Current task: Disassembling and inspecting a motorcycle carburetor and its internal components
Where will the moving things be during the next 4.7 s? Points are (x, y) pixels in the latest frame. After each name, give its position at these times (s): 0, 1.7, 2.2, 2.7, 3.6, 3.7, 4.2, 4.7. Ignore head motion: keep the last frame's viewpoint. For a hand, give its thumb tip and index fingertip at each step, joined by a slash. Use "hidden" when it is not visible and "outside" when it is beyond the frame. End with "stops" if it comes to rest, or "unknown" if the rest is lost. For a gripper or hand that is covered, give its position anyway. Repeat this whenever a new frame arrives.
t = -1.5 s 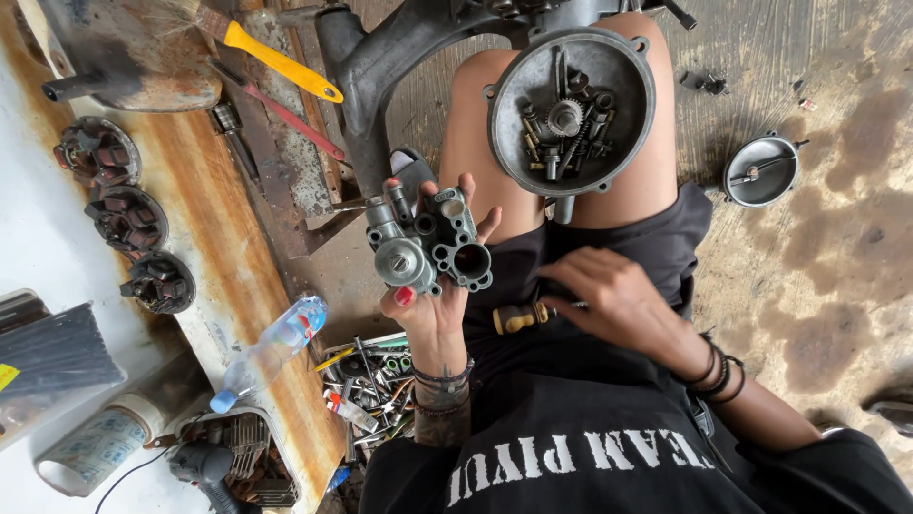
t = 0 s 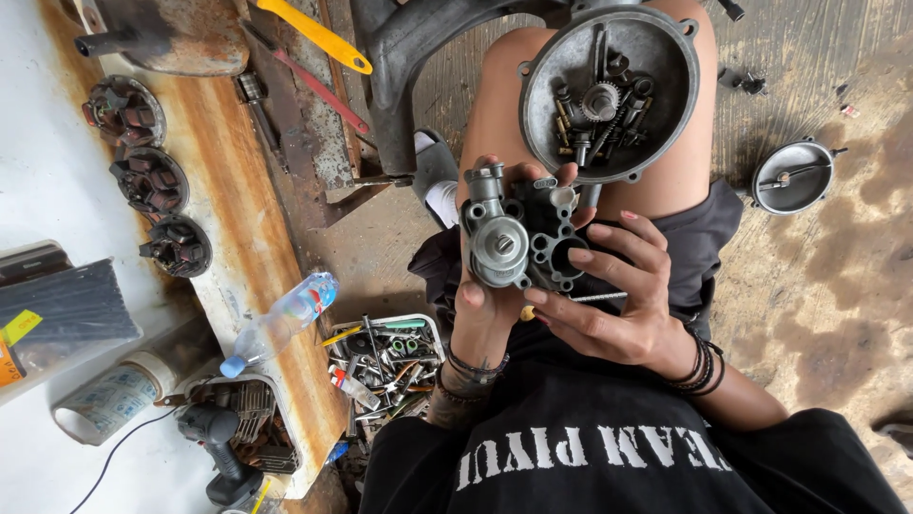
gray metal carburetor body: (521, 233) (527, 230) (523, 221) (534, 234) (490, 234) (486, 224) (498, 237) (502, 231)
left hand: (481, 281)/(478, 178) (497, 274)/(490, 179) (486, 259)/(491, 156) (506, 263)/(510, 158) (486, 281)/(451, 179) (484, 277)/(442, 172) (501, 291)/(446, 169) (497, 285)/(463, 170)
right hand: (546, 314)/(535, 304) (742, 288)/(758, 277) (890, 417)/(911, 392) (727, 385)/(735, 384) (619, 194)/(611, 188) (628, 188)/(622, 182) (609, 206)/(605, 177) (576, 243)/(573, 182)

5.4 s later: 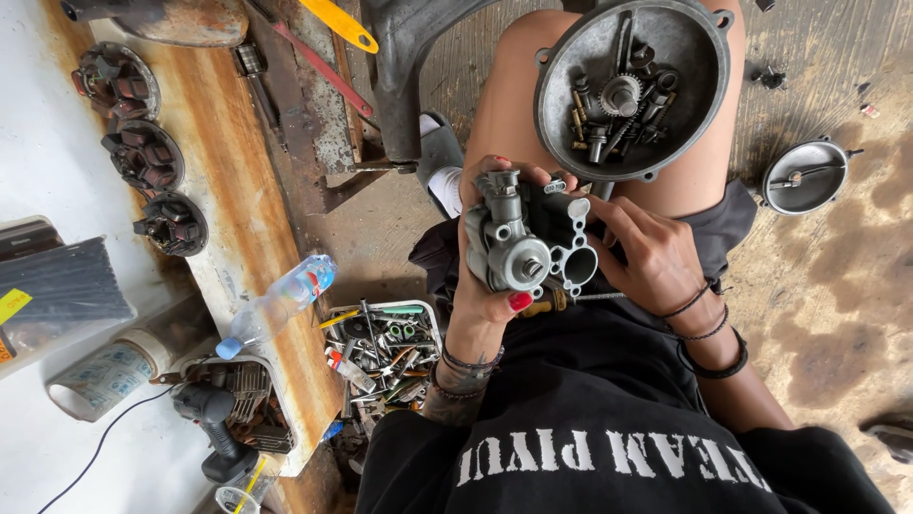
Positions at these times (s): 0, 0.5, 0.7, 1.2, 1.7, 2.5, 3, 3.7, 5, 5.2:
gray metal carburetor body: (529, 240) (515, 225) (510, 219) (499, 223) (498, 229) (508, 236) (510, 241) (519, 236) stops
short thick metal bolt: (598, 144) (598, 144) (598, 144) (598, 144) (598, 144) (667, 143) hidden hidden hidden hidden
left hand: (501, 242)/(507, 160) (480, 262)/(521, 180) (436, 268)/(525, 165) (458, 268)/(474, 161) (459, 277)/(470, 165) (470, 296)/(487, 166) (475, 284)/(487, 166) (503, 272)/(493, 177) (503, 270)/(472, 178) (505, 283)/(488, 171)
right hand: (587, 236)/(583, 202) (586, 229)/(580, 210) (578, 236)/(580, 224) (582, 232)/(577, 219) (578, 225)/(575, 200) (658, 133)/(675, 124) (654, 51)/(658, 47) (650, 141)/(649, 141) (677, 90)/(687, 93) (620, 54)/(638, 54)

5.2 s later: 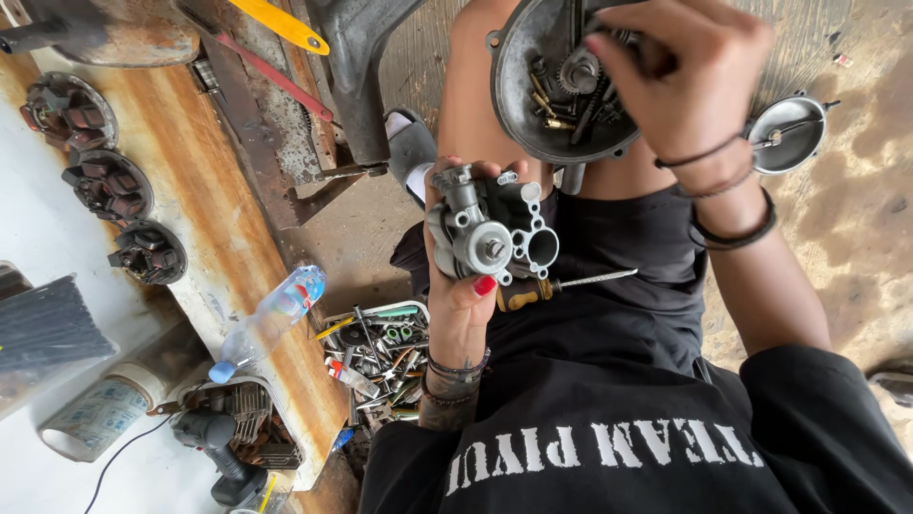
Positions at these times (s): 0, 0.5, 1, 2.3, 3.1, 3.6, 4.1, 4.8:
gray metal carburetor body: (492, 228) (481, 229) (499, 244) (498, 254) (503, 260) (551, 328) (541, 312) (542, 300)
thin threaded screw: hidden hidden hidden hidden (644, 166) (648, 344) (639, 330) (625, 318)
left hand: (485, 282)/(457, 168) (475, 280)/(452, 169) (484, 295)/(457, 218) (484, 314)/(477, 186) (499, 328)/(465, 185) (596, 400)/(531, 272) (596, 362)/(522, 258) (598, 349)/(523, 253)
right hand: (583, 29)/(601, 27) (670, 3)/(670, 12) (653, 104)/(656, 95) (549, 140)/(564, 125) (646, 162)/(653, 157) (667, 359)/(711, 343) (644, 349)/(675, 328) (635, 340)/(641, 299)

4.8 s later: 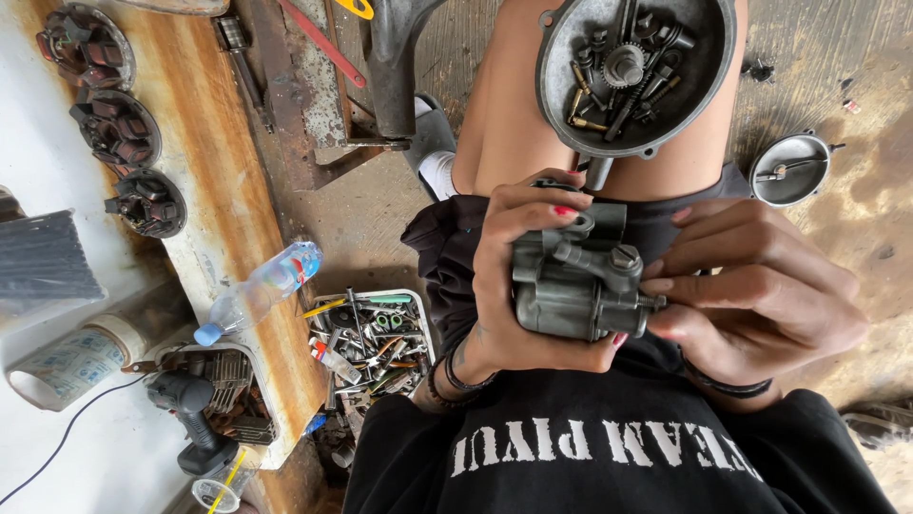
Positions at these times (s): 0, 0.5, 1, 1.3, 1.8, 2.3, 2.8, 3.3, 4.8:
gray metal carburetor body: (575, 273) (566, 256) (560, 250) (561, 246) (558, 258) (448, 259) (468, 257) (480, 260) (589, 231)
small metal sleeve nut: hidden hidden hidden hidden hidden hidden (617, 137) (672, 208) (641, 295)
left hand: (623, 329)/(566, 221) (581, 321)/(559, 184) (550, 315)/(549, 172) (586, 293)/(545, 174) (579, 302)/(556, 203) (407, 293)/(467, 246) (409, 310)/(461, 190) (414, 319)/(468, 186) (605, 311)/(523, 136)
right hand: (661, 323)/(667, 286) (658, 349)/(711, 274) (759, 211)/(761, 208) (624, 275)/(633, 223) (604, 292)/(619, 258) (598, 125)/(604, 109) (622, 139)/(628, 128) (659, 201)/(691, 197) (658, 303)/(677, 298)

